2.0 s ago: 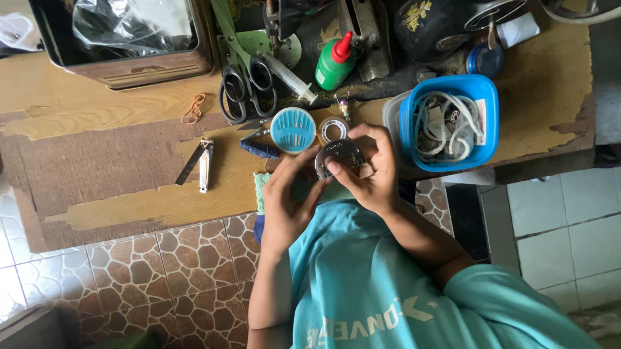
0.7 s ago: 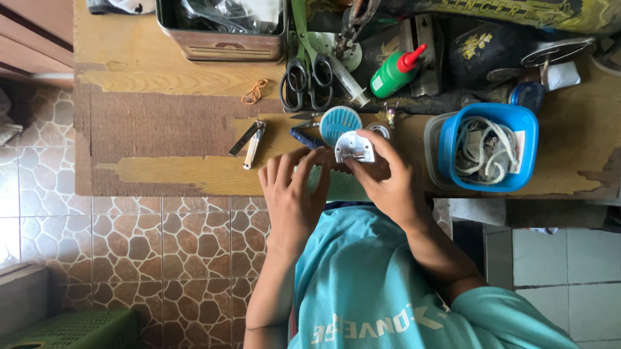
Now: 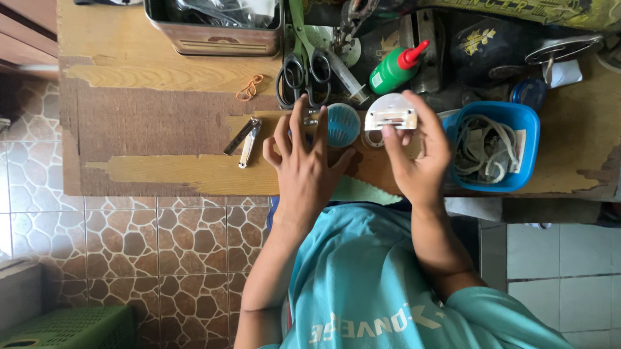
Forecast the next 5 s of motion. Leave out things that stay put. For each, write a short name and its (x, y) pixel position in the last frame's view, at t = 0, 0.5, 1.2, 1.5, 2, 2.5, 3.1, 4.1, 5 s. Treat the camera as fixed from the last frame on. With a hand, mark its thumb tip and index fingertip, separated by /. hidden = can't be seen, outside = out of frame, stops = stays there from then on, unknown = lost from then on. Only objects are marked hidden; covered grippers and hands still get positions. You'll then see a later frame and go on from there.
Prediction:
semicircular metal needle plate: (391, 113) (385, 137) (395, 133) (378, 136) (345, 141) (341, 137) stops
round blue needle case: (339, 125) (337, 124) (342, 140) stops
light green cloth: (351, 190) (351, 190) (351, 190) (351, 190) (351, 190) (351, 190) (328, 189) (348, 197) (335, 170)
left hand: (351, 152)/(321, 110) (355, 143)/(323, 107) (353, 169)/(337, 117) (355, 166)/(342, 113) (320, 151)/(324, 120) (318, 143)/(317, 126) (302, 161)/(307, 156) (301, 173)/(300, 172) (333, 192)/(330, 174)
right hand: (386, 128)/(407, 94) (382, 152)/(402, 120) (396, 146)/(416, 116) (376, 149)/(389, 120) (348, 157)/(354, 128) (345, 155)/(351, 136) (331, 203)/(342, 188) (380, 200)/(386, 172) (348, 207)/(339, 184)

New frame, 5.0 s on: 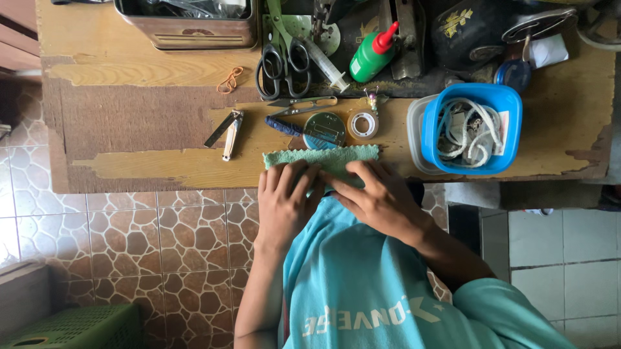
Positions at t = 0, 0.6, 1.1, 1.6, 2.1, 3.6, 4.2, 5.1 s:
metal nail clipper: (228, 133) (228, 133) (228, 133) (228, 133) (228, 133) (228, 133) (228, 133) (293, 149)
left hand: (321, 183)/(315, 165) (318, 175)/(314, 160) (318, 171)/(313, 155) (318, 171)/(314, 155) (324, 185)/(314, 162) (304, 192)/(300, 179) (279, 164)/(268, 154) (281, 162)/(275, 143)
right hand: (336, 198)/(325, 175) (350, 187)/(358, 154) (365, 163)/(366, 150) (365, 158)/(374, 156) (293, 208)/(291, 185) (326, 181)/(321, 177) (301, 183)/(308, 177) (316, 165)/(310, 139)

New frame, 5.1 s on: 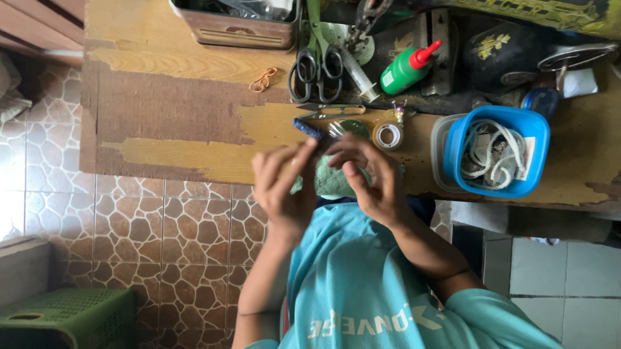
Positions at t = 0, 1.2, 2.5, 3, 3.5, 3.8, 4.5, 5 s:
metal nail clipper: (321, 147) (362, 157) (358, 155) (358, 156) (365, 155) (382, 157) (365, 152) (366, 148)
left hand: (310, 159)/(310, 139) (371, 172)/(362, 139) (365, 169)/(355, 140) (364, 170)/(356, 141) (370, 169)/(359, 136) (379, 178)/(373, 135) (353, 173)/(353, 140) (349, 163)/(352, 141)
right hand: (346, 165)/(342, 138) (409, 166)/(424, 125) (452, 207)/(440, 190) (445, 195)/(429, 195) (381, 165)/(399, 138) (386, 156)/(396, 136) (377, 154)/(394, 135) (377, 151)/(393, 131)

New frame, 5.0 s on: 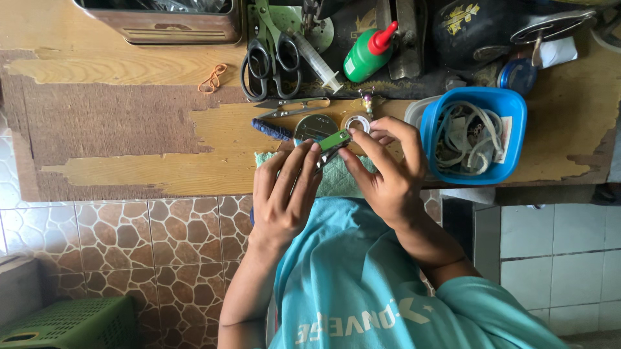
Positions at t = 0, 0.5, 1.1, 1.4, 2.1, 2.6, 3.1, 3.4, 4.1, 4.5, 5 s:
metal nail clipper: (333, 146) (331, 148) (330, 149) (329, 153) (337, 170) (340, 173) (336, 169) (330, 164) (335, 176) (340, 184) (344, 185)
left hand: (315, 166)/(311, 145) (313, 165)/(309, 148) (303, 167)/(311, 152) (301, 165)/(308, 153) (334, 183)/(316, 156) (333, 186)/(321, 159) (333, 183)/(316, 156) (333, 184)/(312, 155) (329, 202)/(325, 166) (330, 215)/(338, 181) (332, 211)/(347, 192)
right hand: (343, 150)/(354, 129) (344, 151)/(353, 130) (355, 154)/(353, 135) (358, 158)/(354, 140) (374, 197)/(360, 176) (373, 192)/(363, 175) (373, 183)/(368, 164) (366, 183)/(381, 144) (366, 164)/(400, 141) (360, 177)/(401, 157) (360, 182)/(401, 158)

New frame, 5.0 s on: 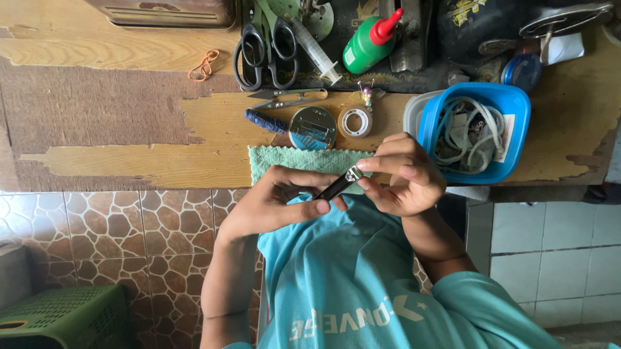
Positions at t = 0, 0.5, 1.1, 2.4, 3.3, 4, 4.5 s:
metal nail clipper: (342, 182) (340, 180) (340, 180) (343, 176) (343, 181) (352, 184) (355, 185)
left hand: (327, 210)/(343, 189) (326, 204)/(344, 189) (327, 202)/(344, 184) (333, 201)/(347, 177) (331, 206)/(348, 183) (330, 201)/(348, 192) (337, 194)/(350, 189)
right hand: (358, 180)/(404, 158) (356, 177)/(397, 166) (355, 175)/(395, 171) (369, 169)/(396, 163) (372, 180)/(411, 143) (378, 186)/(424, 152) (383, 188)/(417, 158)

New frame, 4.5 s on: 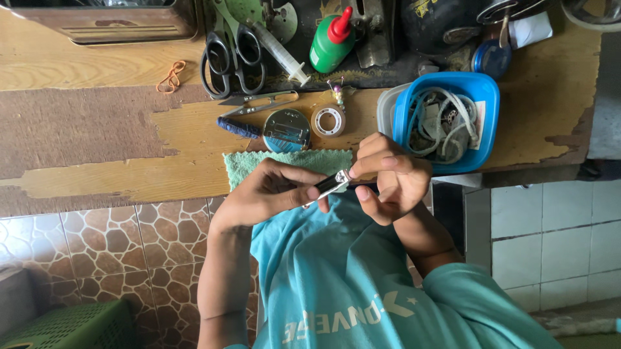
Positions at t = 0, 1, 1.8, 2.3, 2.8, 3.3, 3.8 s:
light green cloth: (289, 167) (289, 167) (271, 171) (286, 165) stops
metal nail clipper: (330, 185) (293, 146) (188, 133) (183, 129) stops
left hand: (316, 195)/(330, 189) (295, 172)/(286, 145) (198, 141)/(169, 134) (263, 131)/(241, 119) (402, 136)/(415, 124) (408, 131)/(418, 117) (406, 131)/(414, 115)
right hand: (360, 185)/(384, 153) (329, 174)/(329, 149) (298, 173)/(296, 161) (335, 189)/(335, 178) (449, 131)/(459, 120) (432, 140)/(447, 118) (441, 116)/(448, 110)

